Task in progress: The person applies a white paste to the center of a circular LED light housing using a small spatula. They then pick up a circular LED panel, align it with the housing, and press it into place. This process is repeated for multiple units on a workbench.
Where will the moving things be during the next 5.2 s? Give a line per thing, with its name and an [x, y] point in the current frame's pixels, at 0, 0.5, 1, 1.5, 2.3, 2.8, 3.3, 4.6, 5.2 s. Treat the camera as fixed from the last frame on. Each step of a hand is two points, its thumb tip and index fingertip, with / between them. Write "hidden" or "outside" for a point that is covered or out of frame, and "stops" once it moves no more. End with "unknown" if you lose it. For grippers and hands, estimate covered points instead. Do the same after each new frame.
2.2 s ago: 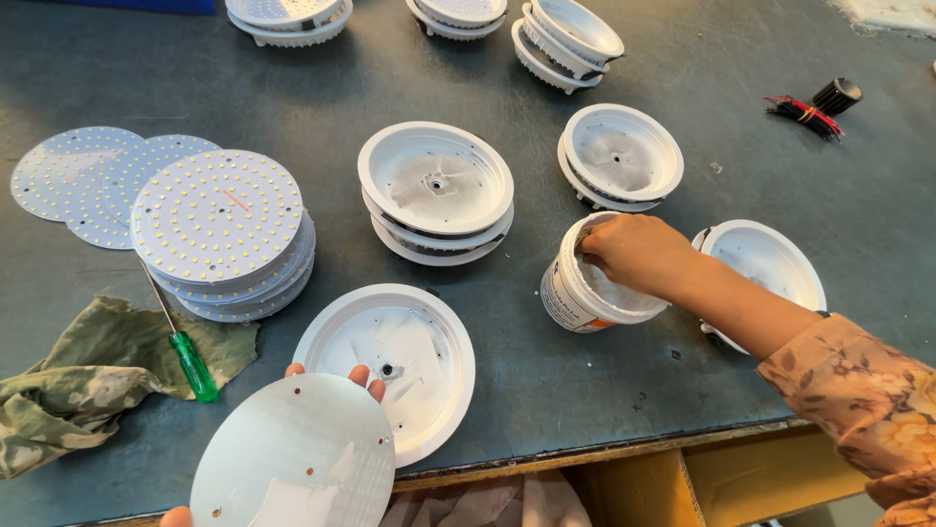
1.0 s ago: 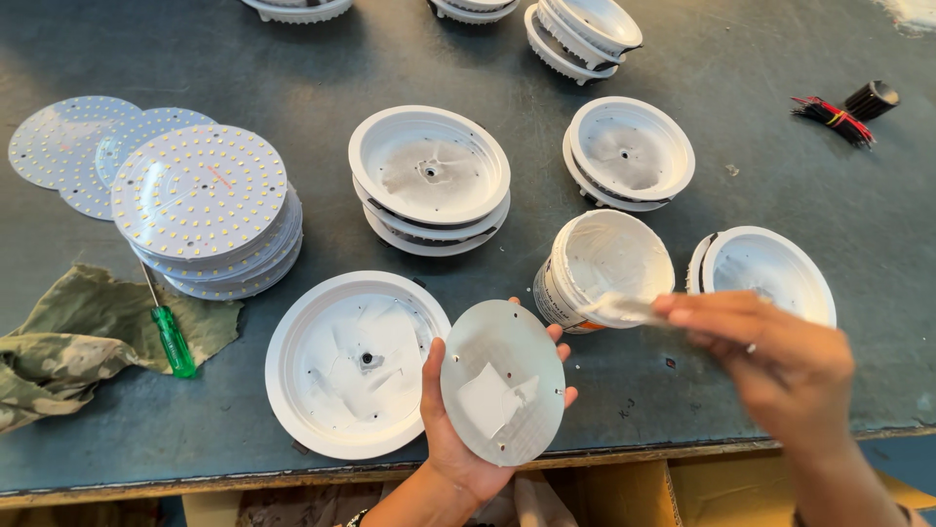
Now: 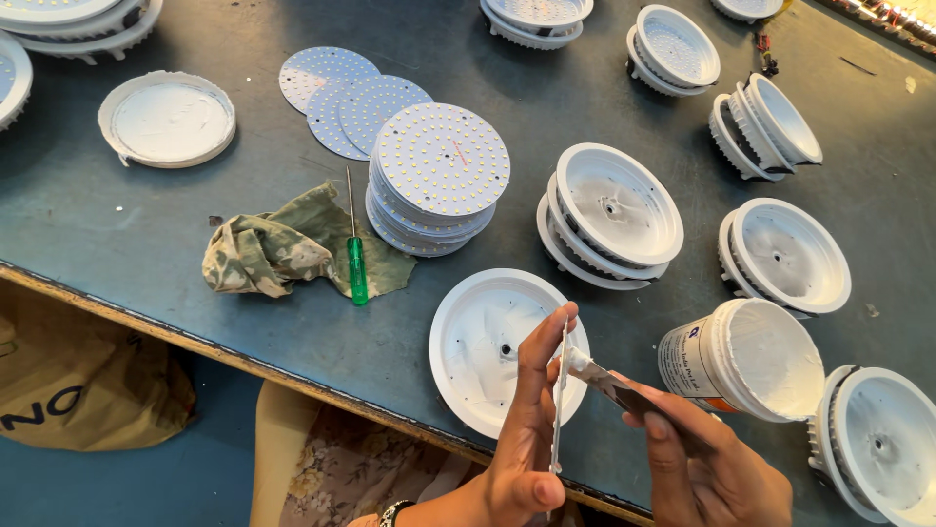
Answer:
round LED panel: [559, 410] [564, 415] [565, 417] [559, 417] [551, 417] [539, 409] [528, 403] stops
flat metal spatula: [629, 395] [622, 408] [596, 415] [589, 448] [569, 445] [553, 462] [529, 473] [576, 469] [544, 465]
left hand: [540, 481]/[560, 309] [569, 490]/[552, 312] [557, 478]/[554, 312] [536, 460]/[556, 313] [504, 422]/[549, 314] [488, 411]/[535, 316] [471, 397]/[522, 324] [451, 339]/[548, 322] [460, 341]/[544, 330]
right hand: [654, 417]/[650, 390] [619, 419]/[619, 387] [601, 434]/[608, 402] [586, 458]/[591, 433] [573, 479]/[581, 450] [557, 490]/[566, 466] [545, 503]/[550, 485] [587, 495]/[592, 470] [558, 486]/[550, 451]

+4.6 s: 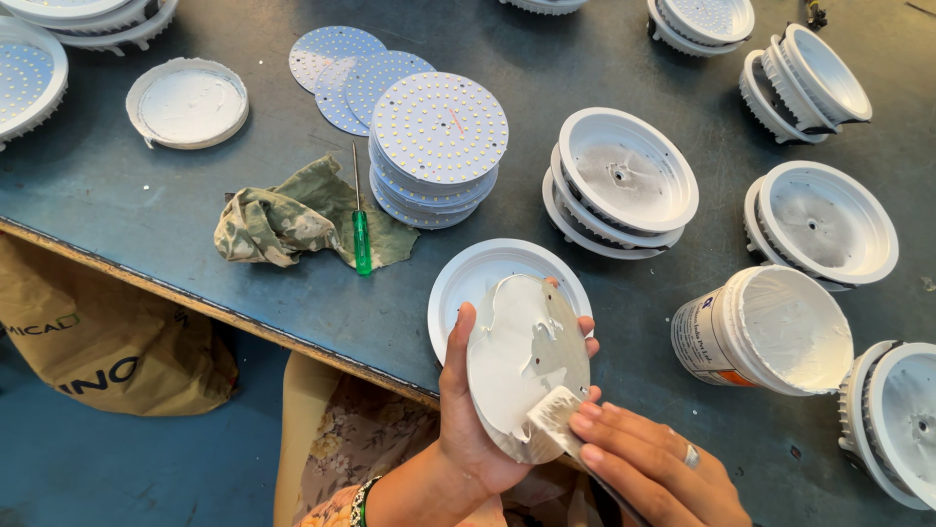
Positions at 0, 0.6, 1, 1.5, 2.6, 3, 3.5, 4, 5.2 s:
round LED panel: [528, 369] [528, 371] [525, 367] [526, 369] [512, 368] [514, 365] [511, 367] [503, 373] [477, 366]
flat metal spatula: [578, 438] [539, 430] [586, 430] [572, 434] [572, 461] [603, 447] [576, 412] [562, 372] [527, 364]
left hand: [454, 309]/[555, 294] [465, 311]/[552, 302] [464, 305]/[551, 301] [459, 302]/[555, 300] [438, 300]/[531, 299] [438, 300]/[540, 294] [437, 306]/[536, 292] [432, 350]/[513, 283] [399, 318]/[505, 285]
right hand: [589, 464]/[593, 439] [553, 452]/[544, 417] [595, 433]/[587, 408] [580, 452]/[568, 417] [576, 484]/[577, 459] [613, 458]/[605, 437] [583, 420]/[577, 393] [570, 380]/[569, 357] [532, 376]/[520, 359]

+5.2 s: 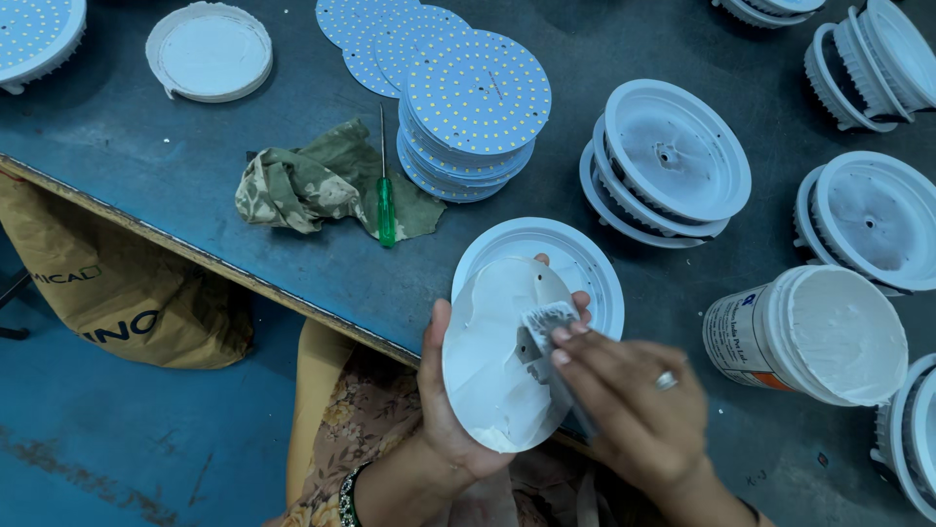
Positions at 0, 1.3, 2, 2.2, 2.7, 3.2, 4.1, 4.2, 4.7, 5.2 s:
round LED panel: [510, 354] [514, 374] [492, 374] [500, 378] [487, 365] [493, 364] [486, 368] [483, 367] [483, 383] [477, 372]
flat metal spatula: [565, 356] [575, 358] [566, 376] [558, 364] [543, 412] [548, 360] [548, 386] [547, 373] [552, 368] [558, 379]
left hand: [430, 299]/[544, 270] [446, 312]/[554, 288] [423, 319]/[525, 285] [431, 321]/[538, 292] [411, 313]/[518, 273] [414, 313]/[526, 274] [420, 307]/[523, 282] [418, 306]/[530, 283] [422, 311]/[532, 298] [413, 301]/[522, 285]
right hand: [569, 368]/[559, 351] [591, 371]/[583, 353] [571, 394]/[574, 378] [575, 388]/[574, 366] [554, 434]/[545, 420] [572, 387]/[555, 364] [580, 395]/[551, 381] [570, 401]/[559, 373] [568, 398]/[557, 376] [568, 399]/[561, 382]

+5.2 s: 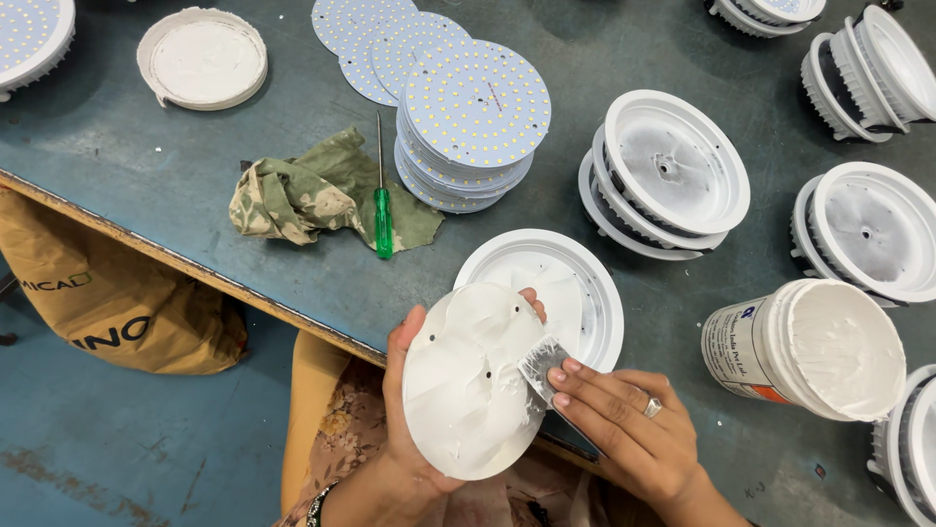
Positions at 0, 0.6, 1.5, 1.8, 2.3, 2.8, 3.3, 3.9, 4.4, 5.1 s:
round LED panel: [477, 381] [442, 354] [460, 356] [469, 355] [469, 345] [452, 338] [455, 335] [456, 329] [408, 334] [394, 325]
flat metal spatula: [559, 386] [594, 387] [539, 360] [548, 378] [519, 355] [532, 427] [542, 434] [548, 447] [567, 371] [568, 388]
left hand: [412, 309]/[522, 292] [363, 288]/[483, 267] [387, 300]/[496, 262] [396, 295]/[490, 261] [398, 292]/[491, 256] [370, 287]/[471, 248] [368, 295]/[457, 239] [364, 298]/[448, 231] [310, 284]/[425, 234] [271, 295]/[371, 252]
right hand: [568, 407]/[562, 390] [607, 393]/[601, 382] [578, 376]/[562, 361] [588, 397]/[557, 379] [555, 370]/[533, 356] [554, 453]/[549, 435] [566, 463]/[565, 447] [576, 473]/[565, 467] [596, 402]/[574, 374] [554, 433]/[587, 370]

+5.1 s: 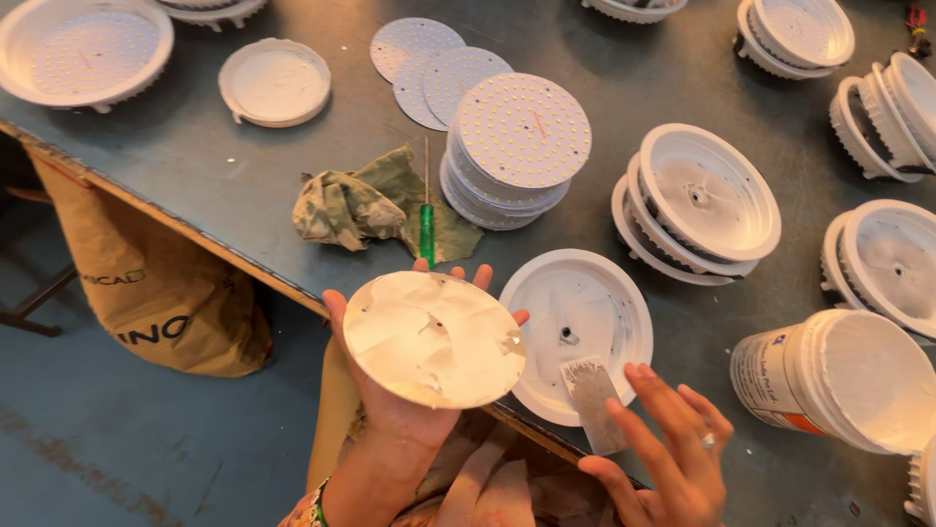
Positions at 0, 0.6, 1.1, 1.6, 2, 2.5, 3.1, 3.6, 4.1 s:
round LED panel: [434, 340] [488, 364] [600, 410] [590, 454] [534, 445] [306, 400] [331, 373] [360, 369] [362, 268]
green-handled screwdriver: [427, 209] [427, 209] [427, 209] [427, 209] [427, 209] [433, 209] [473, 204] [465, 226] [480, 238]
green camouflage rag: [377, 205] [377, 205] [377, 205] [377, 205] [377, 205] [377, 205] [394, 212] [402, 238] [440, 252]
left hand: [322, 300]/[421, 268] [379, 335]/[447, 300] [503, 452]/[508, 325] outside/[590, 364] outside/[529, 335] [182, 486]/[319, 284] [214, 429]/[370, 288] [251, 410]/[398, 290] [278, 267]/[377, 213]
right hand: [580, 461]/[617, 401] [454, 493]/[602, 379] [554, 497]/[752, 359] [589, 445]/[673, 406] [526, 473]/[594, 393] [435, 243]/[461, 236] [490, 230]/[494, 210] [506, 258]/[484, 229] [530, 272]/[521, 241]

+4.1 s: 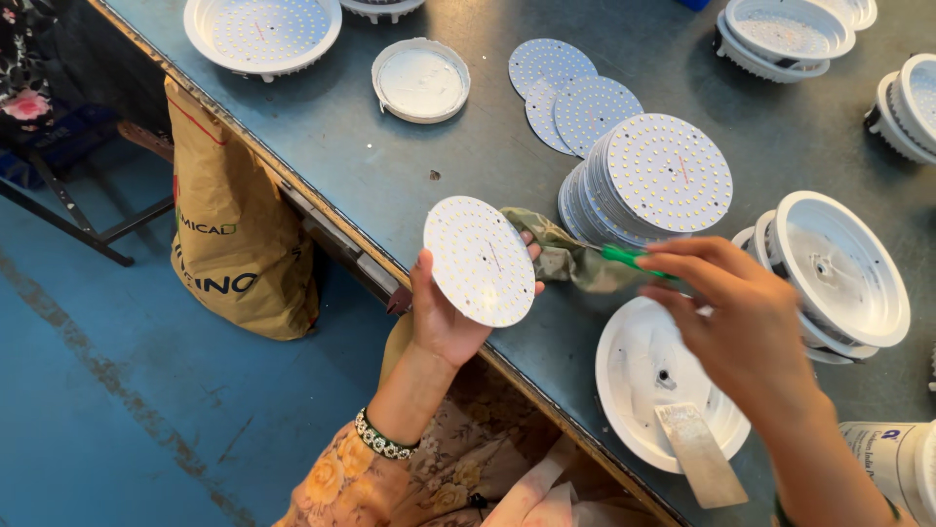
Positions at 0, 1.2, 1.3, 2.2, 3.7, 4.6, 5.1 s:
round LED panel: [480, 261] [536, 331] [537, 331] [511, 304] [767, 428] [934, 433] [721, 390]
flat metal spatula: [701, 455] [701, 455] [701, 455] [701, 455] hidden [715, 441] [603, 286]
green-handled screwdriver: [608, 252] [557, 320] [534, 312] [747, 277] [742, 235] stops
left hand: [414, 247]/[496, 211] [506, 375]/[545, 245] [509, 375]/[545, 246] [460, 327]/[528, 235] outside/[812, 384] [707, 462]/[706, 455] [581, 260]/[576, 257]
right hand: [650, 293]/[650, 261] [610, 355]/[627, 316] [577, 357]/[592, 314] [766, 306]/[787, 294] [849, 520]/[747, 336] outside/[915, 351] [690, 460]/[740, 329]

